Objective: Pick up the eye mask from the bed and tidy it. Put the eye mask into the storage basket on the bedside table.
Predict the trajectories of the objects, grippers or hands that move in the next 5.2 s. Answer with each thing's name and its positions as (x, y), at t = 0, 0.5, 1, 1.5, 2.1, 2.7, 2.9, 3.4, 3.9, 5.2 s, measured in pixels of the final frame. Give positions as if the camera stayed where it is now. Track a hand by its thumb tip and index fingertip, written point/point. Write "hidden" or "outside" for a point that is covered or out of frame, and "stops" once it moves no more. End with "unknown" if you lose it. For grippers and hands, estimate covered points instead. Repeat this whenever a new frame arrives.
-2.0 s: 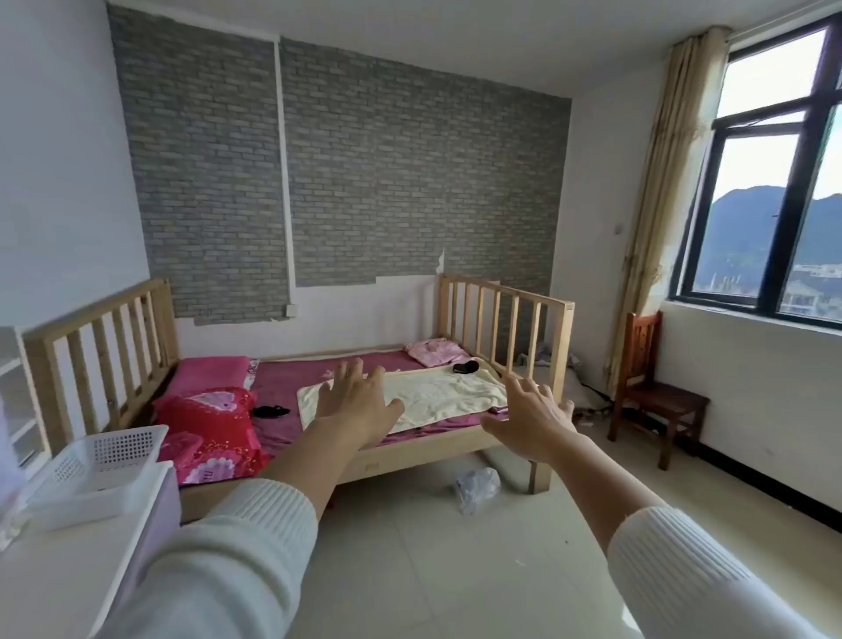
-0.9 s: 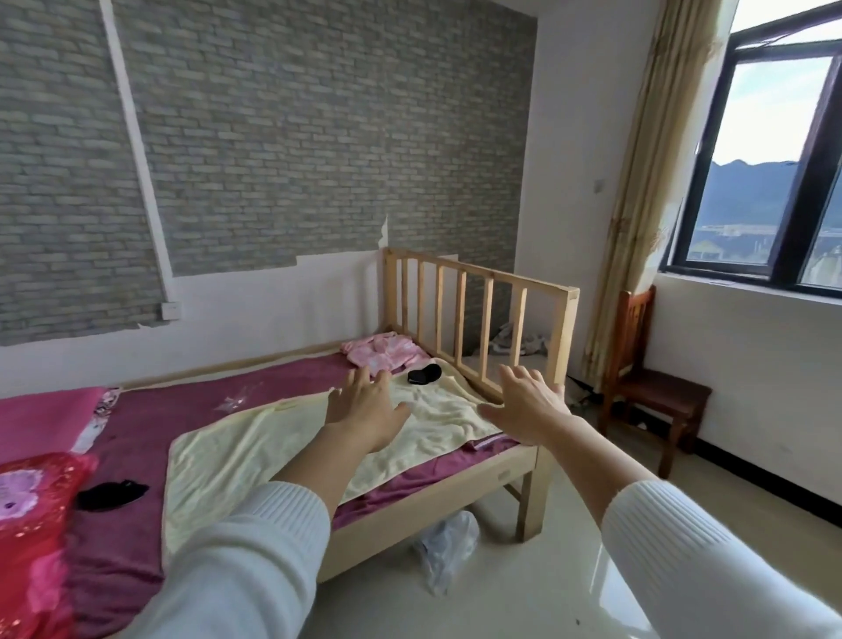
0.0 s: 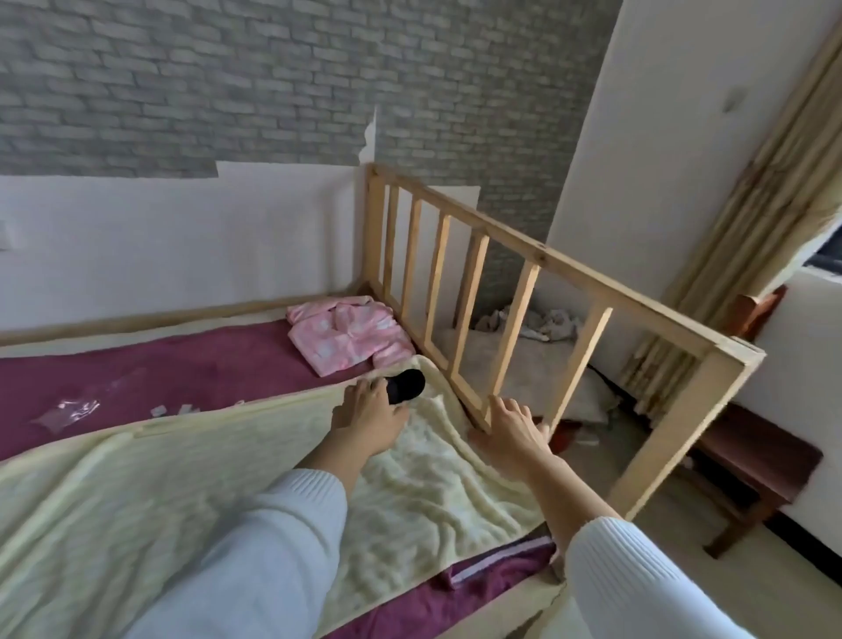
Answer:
pink and black eye mask: (403, 386) (403, 386) (403, 386) (397, 381) (328, 393) (232, 364) (243, 360) (239, 349) (269, 350) outside
left hand: (404, 404)/(386, 385) (398, 399)/(384, 394) (390, 396)/(384, 387) (395, 388)/(379, 380) (314, 390)/(325, 368) (226, 377)/(207, 365) (248, 381)/(221, 375) (234, 364)/(209, 373) (269, 370)/(248, 371) outside
right hand: (466, 427)/(486, 398) (434, 398)/(442, 385) (414, 389)/(423, 387) (415, 375)/(411, 373) (343, 373)/(341, 364) (298, 382)/(317, 395) (351, 303)/(334, 300) (301, 388)/(309, 403) (296, 352)/(292, 343) outside

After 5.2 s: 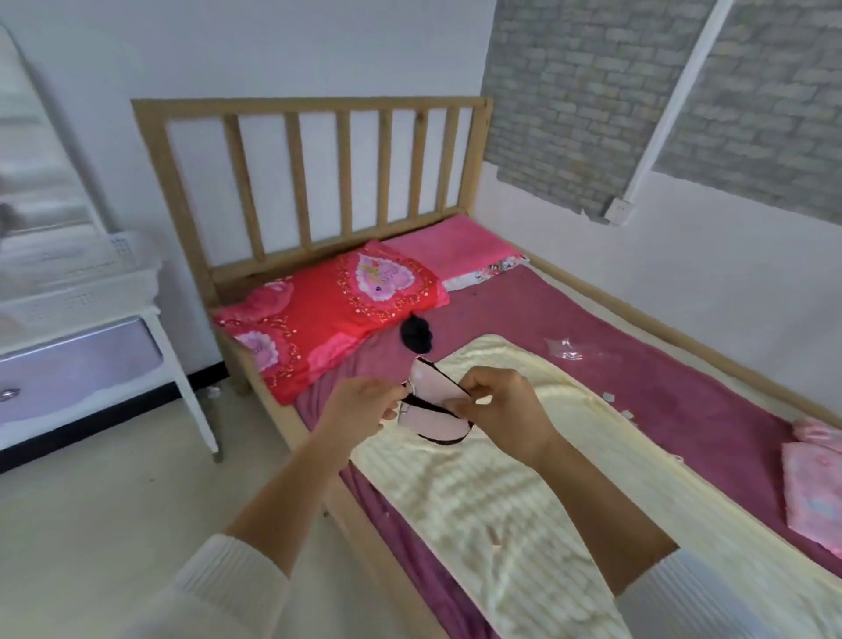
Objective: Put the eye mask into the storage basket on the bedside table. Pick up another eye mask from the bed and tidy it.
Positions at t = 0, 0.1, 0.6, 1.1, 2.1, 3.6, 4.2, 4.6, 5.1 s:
pink and black eye mask: (434, 403) (343, 376) (109, 293) (68, 248) (54, 297) stops
purple and black eye mask: (416, 333) (416, 333) (416, 333) (416, 333) (416, 333) (411, 299) (362, 232) (354, 197) (345, 188)
left hand: (402, 388)/(397, 402) (321, 360)/(316, 375) (91, 298)/(90, 294) (22, 260)/(11, 256) (164, 235)/(168, 224) (369, 304)/(379, 298) (363, 228)/(367, 230) (346, 202)/(355, 193) (342, 199)/(342, 193)
right hand: (449, 405)/(461, 409) (358, 385)/(365, 383) (130, 292)/(135, 282) (87, 245)/(87, 246) (204, 235)/(207, 234) (421, 310)/(420, 303) (382, 222)/(378, 211) (366, 172)/(364, 165) (387, 164)/(379, 156)

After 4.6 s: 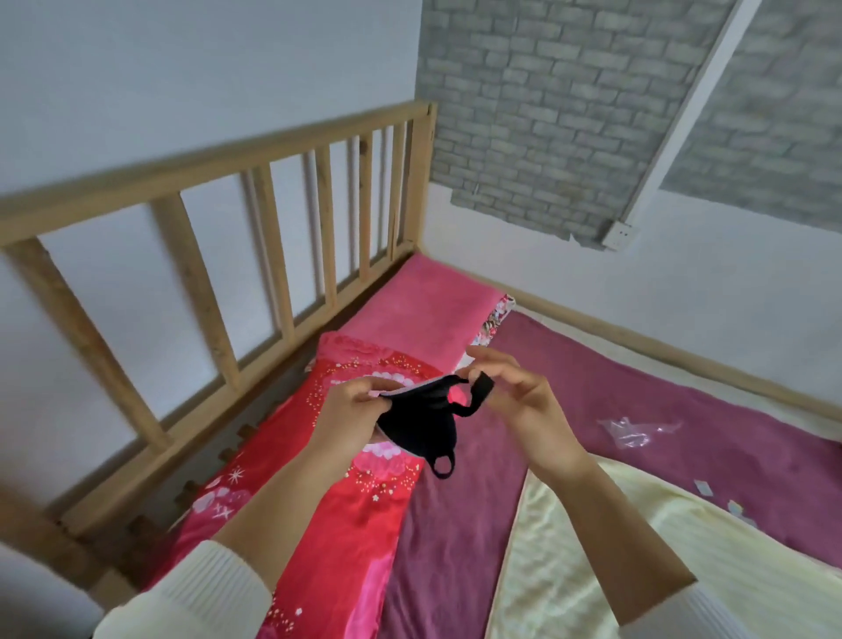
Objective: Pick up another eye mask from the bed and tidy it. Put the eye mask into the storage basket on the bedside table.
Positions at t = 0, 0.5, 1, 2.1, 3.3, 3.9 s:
purple and black eye mask: (421, 419) (392, 405) (408, 410) (418, 440) outside outside
left hand: (383, 409)/(404, 394) (376, 408)/(369, 393) (386, 416)/(376, 412) (390, 446)/(362, 449) outside outside
right hand: (463, 387)/(459, 377) (502, 355)/(498, 356) (548, 336)/(543, 349) (428, 431)/(444, 432) outside outside

